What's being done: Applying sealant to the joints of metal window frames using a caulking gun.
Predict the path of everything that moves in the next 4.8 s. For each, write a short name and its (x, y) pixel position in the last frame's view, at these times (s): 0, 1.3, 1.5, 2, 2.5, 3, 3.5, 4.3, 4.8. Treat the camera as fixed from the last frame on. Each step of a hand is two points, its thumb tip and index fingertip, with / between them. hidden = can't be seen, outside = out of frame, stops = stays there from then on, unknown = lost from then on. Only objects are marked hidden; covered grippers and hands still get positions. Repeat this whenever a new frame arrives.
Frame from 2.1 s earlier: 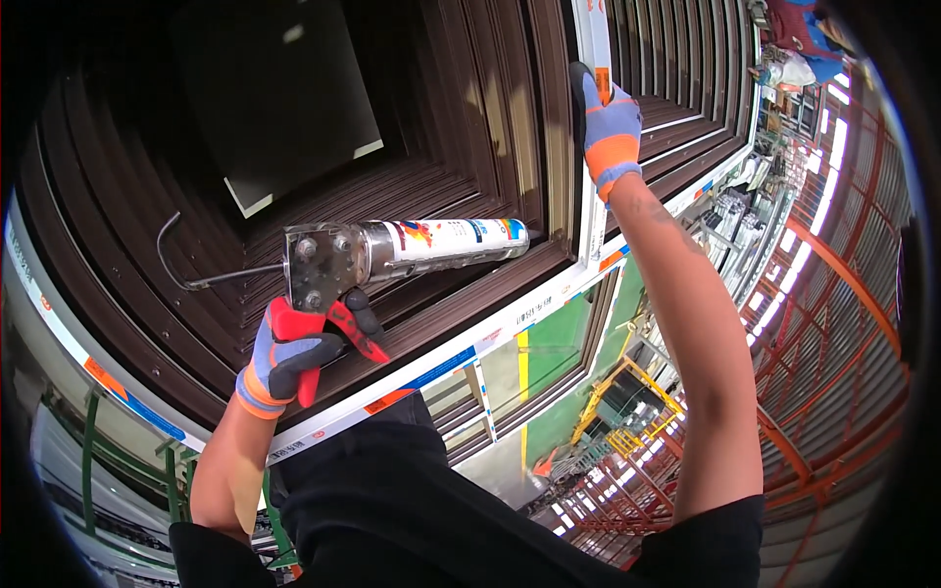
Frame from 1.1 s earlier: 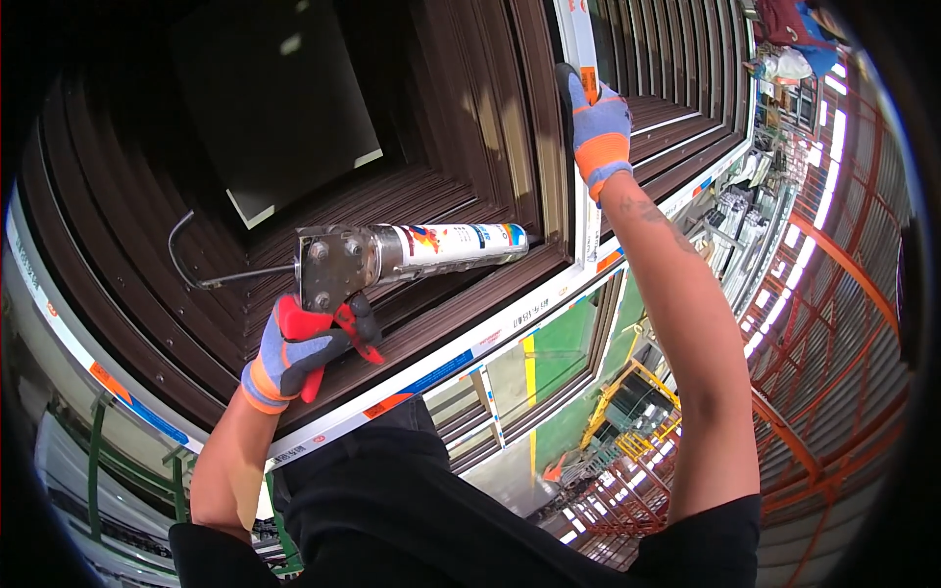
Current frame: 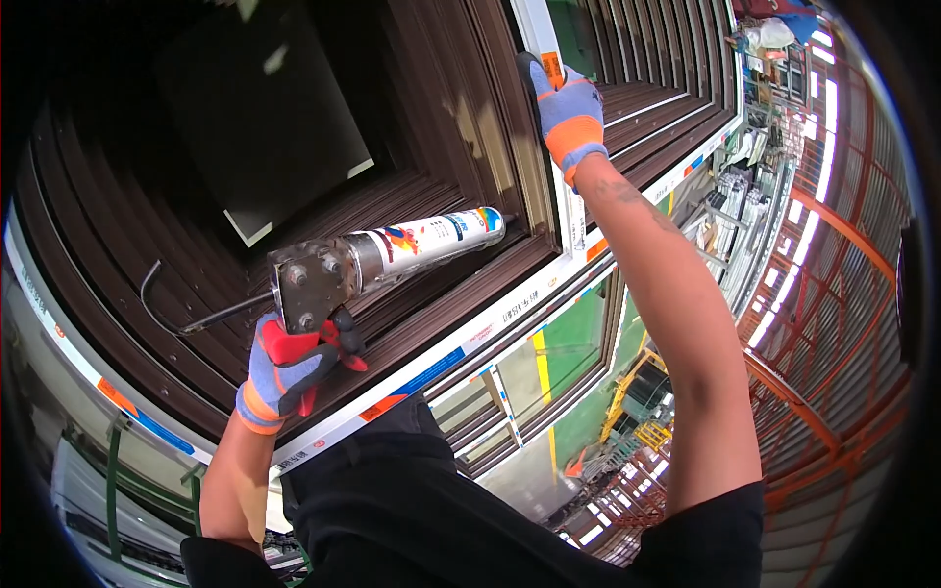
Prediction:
caulking gun with red handle: (357, 263) (203, 384) (202, 388) (391, 498) (582, 414) (622, 380) (664, 344) (706, 277) (681, 269)
left hand: (330, 353)/(343, 315) (218, 466)/(223, 452) (217, 465)/(223, 448) (368, 536)/(379, 514) (532, 470)/(541, 448) (602, 420)/(610, 401) (648, 379)/(657, 356) (726, 249)/(735, 234) (677, 276)/(681, 253)
right hand: (523, 62)/(543, 79) (498, 62)/(540, 62) (479, 151)/(539, 123) (436, 439)/(465, 411) (525, 477)/(553, 428) (585, 418)/(601, 387) (630, 372)/(641, 348) (696, 303)/(711, 285) (679, 294)/(684, 276)

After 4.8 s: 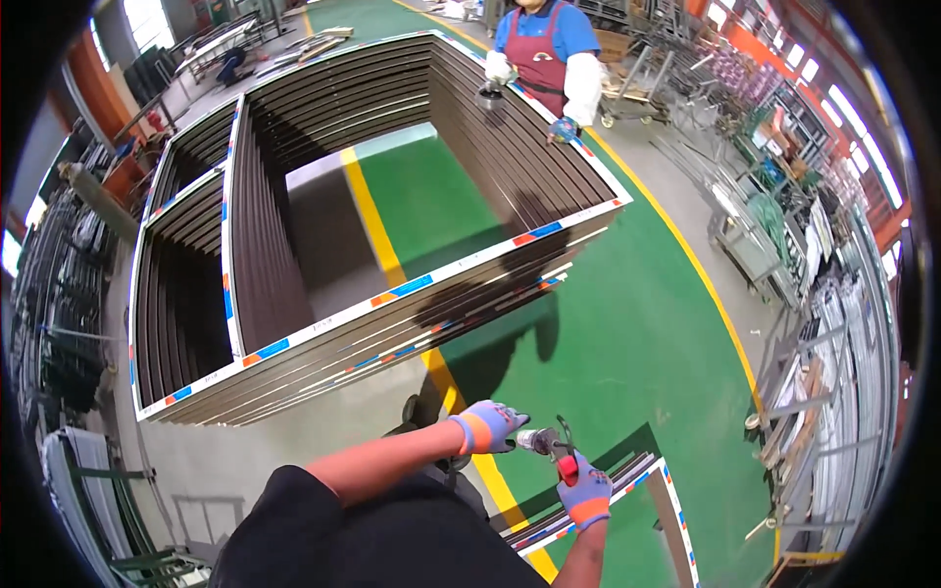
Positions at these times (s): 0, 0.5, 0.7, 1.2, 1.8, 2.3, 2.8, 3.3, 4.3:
caulking gun with red handle: (538, 441) (562, 372) (534, 322) (404, 263) (387, 254) (386, 285) (363, 291) (358, 298) (347, 304)
left hand: (511, 450)/(524, 416) (524, 371)/(545, 334) (496, 315)/(514, 291) (388, 275)/(389, 249) (236, 302)/(222, 293) (240, 276)/(226, 294) stops
right hand: (564, 483)/(574, 454) (593, 433)/(599, 417) (566, 378)/(568, 358) (453, 302)/(438, 275) (422, 267)/(411, 264) (416, 295)/(410, 292) (390, 286)/(377, 288) (388, 285)/(384, 297) (377, 287)/(370, 304)

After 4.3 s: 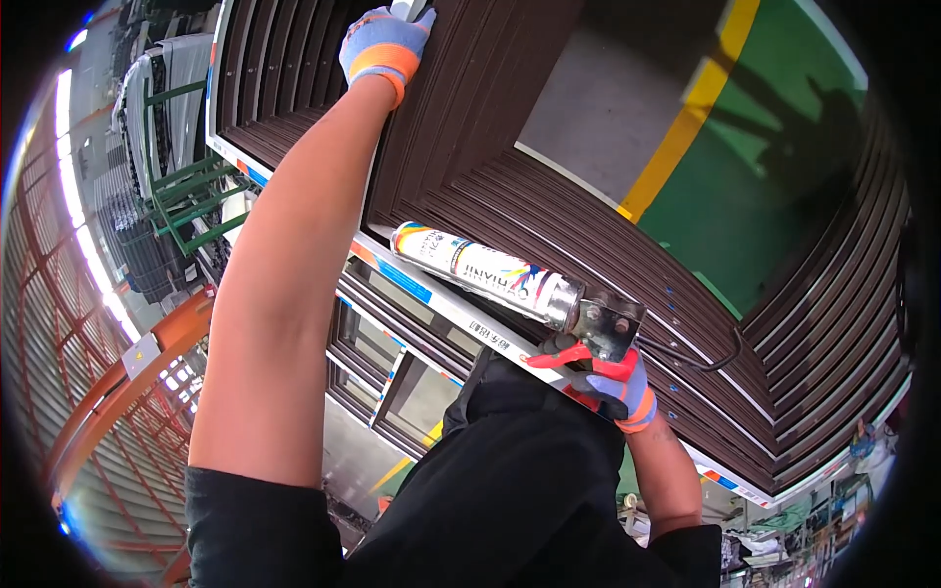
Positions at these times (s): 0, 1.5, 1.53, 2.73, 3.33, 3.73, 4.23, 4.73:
caulking gun with red handle: (553, 297) (551, 294) (551, 294) (537, 297) (565, 261) (562, 251) (553, 239) (549, 247)
left hand: (427, 19)/(387, 26) (434, 20)/(389, 22) (433, 16)/(390, 23) (424, 22)/(409, 20) (420, 24)/(395, 20) (404, 17)/(393, 14) (418, 23)/(391, 17) (417, 16)/(381, 17)
right hand: (584, 380)/(572, 337) (584, 374)/(568, 332) (584, 375)/(568, 332) (577, 392)/(580, 343) (603, 340)/(584, 302) (601, 321)/(578, 293) (593, 308)/(573, 283) (584, 318)/(574, 278)

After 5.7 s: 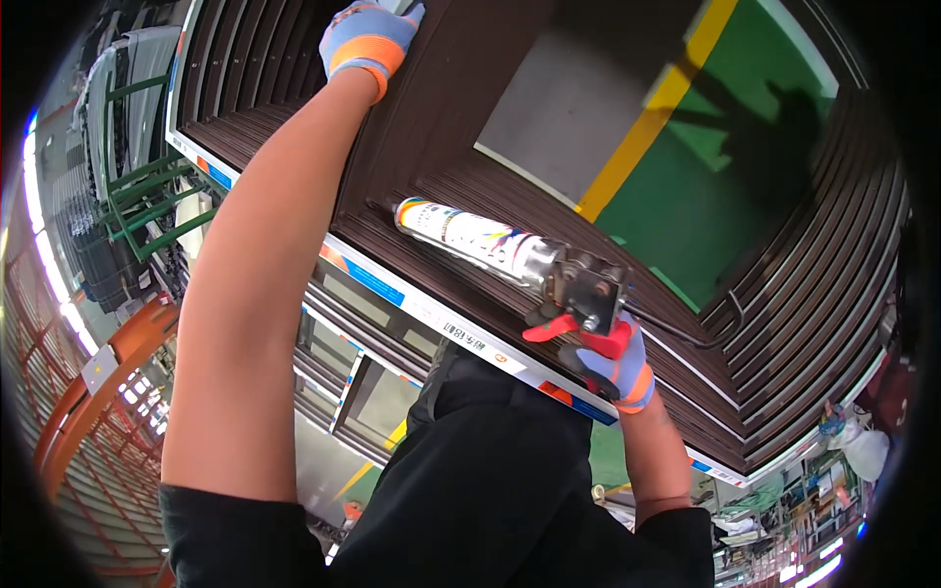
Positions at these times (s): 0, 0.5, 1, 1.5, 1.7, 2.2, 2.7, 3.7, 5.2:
caulking gun with red handle: (535, 265) (635, 355) (629, 421) (697, 445) (724, 426) (756, 405) (761, 389) (765, 413) (766, 420)
left hand: (415, 8)/(372, 17) (435, 3)/(402, 4) (533, 293)/(556, 275) (626, 488)/(662, 446) (649, 457)/(665, 436) (705, 434)/(732, 399) (725, 415)/(738, 390) (740, 422)/(746, 413) (742, 426)/(746, 421)
right hand: (570, 355)/(557, 299) (596, 450)/(615, 396) (571, 459)/(572, 445) (635, 458)/(686, 443) (636, 460)/(706, 443) (728, 439)/(732, 451) (717, 426)/(710, 430) (723, 447)/(711, 451) (725, 445)/(711, 453)

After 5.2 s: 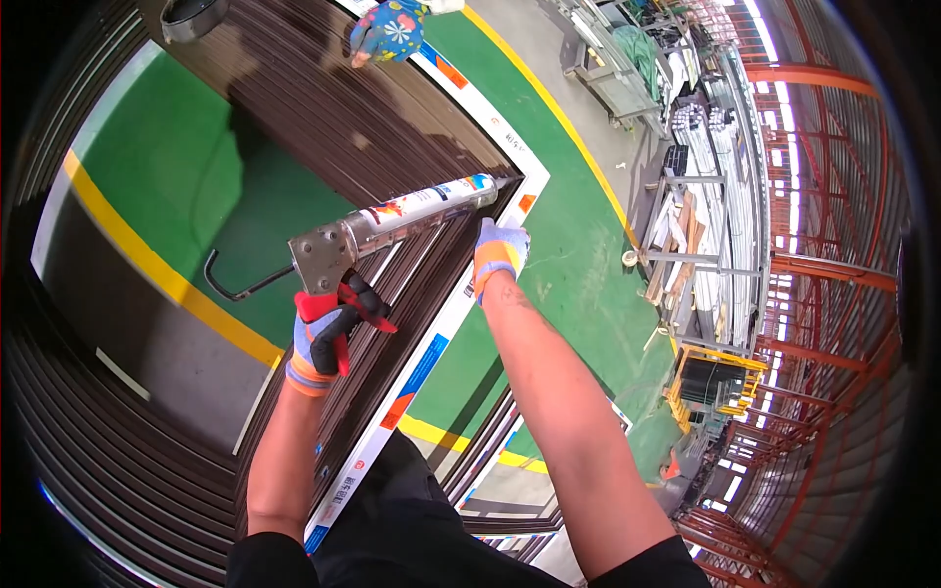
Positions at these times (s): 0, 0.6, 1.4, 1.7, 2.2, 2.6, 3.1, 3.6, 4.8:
caulking gun with red handle: (360, 235) (363, 236) (316, 258) (337, 249) (353, 242) (356, 238) (354, 236) (349, 239) (382, 233)
left hand: (350, 314)/(360, 285) (356, 313)/(365, 291) (313, 337)/(326, 285) (334, 321)/(344, 276) (356, 310)/(368, 273) (357, 305)/(369, 270) (359, 300)/(369, 277) (355, 301)/(363, 281) (416, 281)/(410, 269)
right hand: (483, 217)/(501, 233) (480, 218)/(501, 233) (492, 218)/(511, 232) (498, 216)/(522, 234) (509, 223)/(518, 232) (508, 220)/(526, 233) (506, 221)/(526, 233) (504, 218)/(521, 236) (511, 190)/(500, 195)

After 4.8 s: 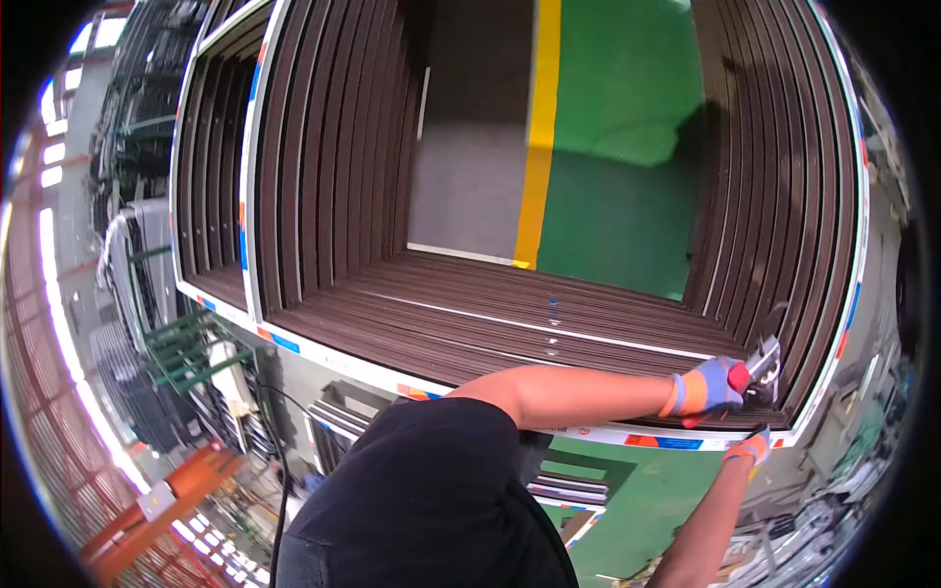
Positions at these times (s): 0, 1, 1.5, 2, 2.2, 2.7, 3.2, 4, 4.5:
caulking gun with red handle: (762, 367) (739, 434) (790, 442) hidden hidden hidden hidden hidden hidden
left hand: (743, 409)/(741, 397) (719, 472)/(721, 453) (779, 467)/(772, 462) (859, 448)/(876, 436) unknown
right hand: (766, 417)/(758, 410) (720, 417)/(718, 410) (622, 516)/(615, 518) (660, 524)/(652, 525) (681, 512)/(673, 514) (784, 474)/(781, 474) (817, 399)/(808, 401) (869, 145)/(869, 152) unknown

